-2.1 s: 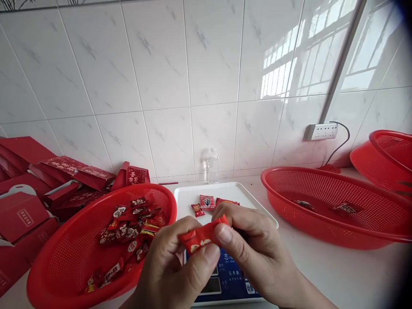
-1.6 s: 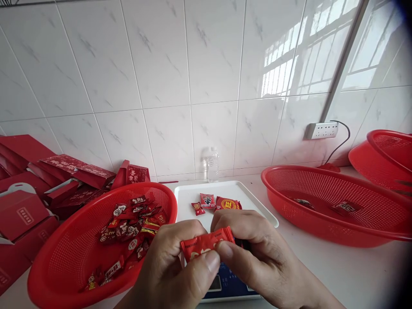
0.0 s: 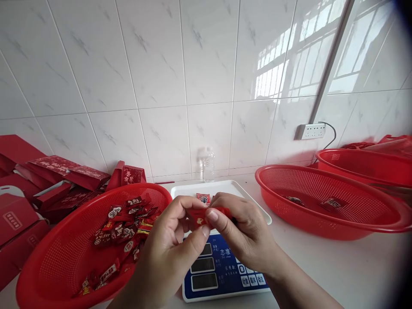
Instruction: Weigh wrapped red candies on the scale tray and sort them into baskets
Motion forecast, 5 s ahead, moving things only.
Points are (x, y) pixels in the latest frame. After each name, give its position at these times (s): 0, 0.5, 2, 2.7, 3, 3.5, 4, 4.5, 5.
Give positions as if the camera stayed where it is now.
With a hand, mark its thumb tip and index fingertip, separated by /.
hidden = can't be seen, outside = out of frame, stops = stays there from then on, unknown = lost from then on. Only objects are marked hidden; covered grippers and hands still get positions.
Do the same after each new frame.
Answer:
red wrapped candy with gold lettering: (206, 215) (199, 198) (194, 216) (200, 212) (200, 213) (199, 208) (201, 221) (203, 227) (204, 227)
dark red wrapped candy: hidden hidden hidden hidden hidden (241, 215) (243, 229) (246, 248) (250, 249)
left hand: (211, 218)/(209, 211) (197, 199)/(196, 203) (193, 207)/(192, 237) (194, 215)/(196, 203) (198, 211)/(191, 197) (200, 213)/(195, 193) (206, 225)/(202, 210) (207, 229)/(206, 214) (205, 230)/(201, 215)
right hand: (205, 208)/(214, 234) (198, 199)/(203, 209) (195, 226)/(202, 233) (218, 214)/(208, 218) (223, 211)/(200, 211) (209, 211)/(197, 200) (210, 212)/(209, 226) (213, 207)/(221, 230) (218, 205)/(217, 218)

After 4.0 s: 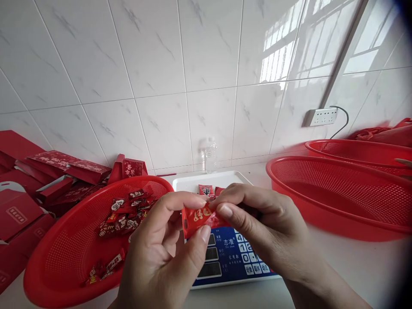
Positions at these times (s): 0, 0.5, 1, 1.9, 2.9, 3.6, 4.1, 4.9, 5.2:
red wrapped candy with gold lettering: (203, 216) (206, 223) (207, 223) (205, 218) (205, 221) (203, 222) (204, 219) (207, 222) (210, 224)
dark red wrapped candy: (253, 225) (258, 249) (263, 249) (268, 260) (260, 255) (255, 255) (246, 261) (238, 269) (241, 271)
left hand: (209, 220)/(205, 205) (210, 225)/(209, 209) (209, 226)/(203, 211) (190, 209)/(192, 204) (181, 206)/(186, 203) (181, 205)/(185, 200) (181, 206)/(184, 201) (187, 206)/(188, 200) (187, 208)/(189, 203)
right hand: (213, 206)/(213, 222) (217, 202)/(227, 227) (223, 199)/(222, 212) (210, 225)/(223, 230) (210, 224)/(224, 231) (208, 223)/(222, 230) (196, 248)/(208, 241) (184, 250)/(222, 247) (185, 260)/(226, 250)

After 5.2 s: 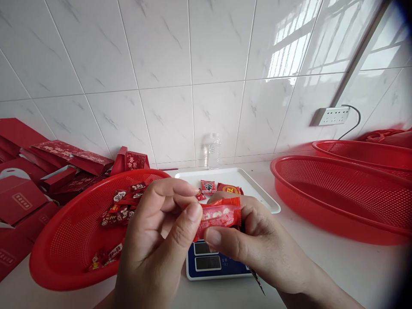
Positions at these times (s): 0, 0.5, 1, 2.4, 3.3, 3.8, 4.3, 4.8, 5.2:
dark red wrapped candy: (251, 266) (253, 268) (254, 268) (254, 268) (257, 270) (255, 270) (257, 272) (249, 229) (249, 227)
right hand: (192, 252)/(233, 244) (196, 253)/(232, 245) (197, 247)/(234, 246) (198, 242)/(231, 244) (200, 231)/(229, 247) (198, 231)/(219, 247) (199, 236)/(232, 248) (198, 238)/(238, 242) (200, 237)/(238, 243)

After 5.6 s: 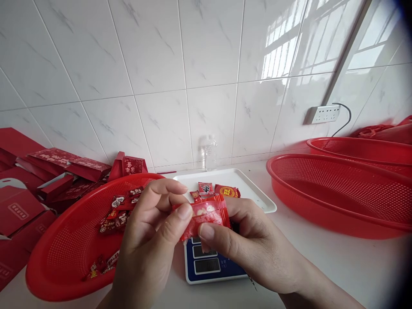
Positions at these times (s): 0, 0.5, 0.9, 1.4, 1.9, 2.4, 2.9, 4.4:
dark red wrapped candy: (236, 227) (235, 228) (233, 228) (239, 272) stops
right hand: (187, 241)/(226, 244) (187, 240)/(224, 246) (186, 237)/(221, 249) (183, 242)/(212, 250) (184, 242)/(211, 251) (184, 241)/(221, 248) (184, 241)/(219, 248) (183, 240)/(221, 245)

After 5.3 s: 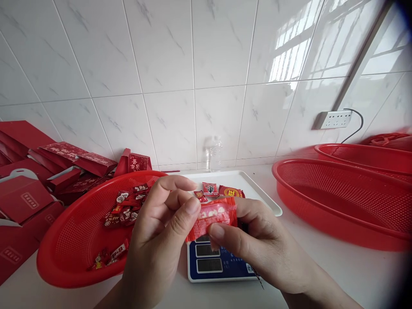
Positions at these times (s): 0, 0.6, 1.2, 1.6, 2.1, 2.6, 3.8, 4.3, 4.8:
red wrapped candy with gold lettering: (212, 217) (213, 216) (214, 216) (213, 217) (209, 220) (208, 220) (208, 199) (206, 209) (214, 207)
dark red wrapped candy: (255, 272) (246, 229) (246, 228) (244, 228) (240, 231) (239, 232) hidden (252, 213) (236, 217)
left hand: (195, 193)/(192, 190) (196, 192)/(195, 188) (199, 192)/(200, 188) (206, 199)/(205, 191) (201, 204)/(196, 199) (201, 201)/(193, 197) (213, 205)/(208, 186) (214, 208)/(219, 219) (218, 206)/(224, 238)
right hand: (198, 236)/(232, 246) (200, 238)/(232, 247) (200, 235)/(230, 248) (197, 240)/(228, 247) (192, 245)/(225, 252) (192, 251)/(223, 257) (224, 191)/(224, 216) (214, 207)/(218, 221) (215, 227)/(223, 233)

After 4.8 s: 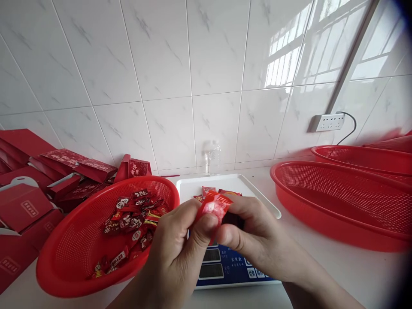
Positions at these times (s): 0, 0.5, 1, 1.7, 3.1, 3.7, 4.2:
red wrapped candy with gold lettering: (212, 211) (227, 226) (216, 211) (207, 212) (221, 213) (225, 210) (225, 216)
dark red wrapped candy: (233, 221) (247, 232) (241, 216) (242, 218) hidden hidden hidden
left hand: (215, 210)/(222, 241) (213, 212)/(211, 253) (206, 205)/(209, 236) (204, 207)/(208, 236) (234, 222)/(226, 228) (222, 220)/(221, 228) (224, 223)/(216, 239)
right hand: (212, 230)/(221, 236) (211, 231)/(246, 248) (211, 215)/(220, 227) (210, 220)/(216, 227) (223, 195)/(235, 213) (217, 220)/(233, 244) (222, 213)/(227, 245)

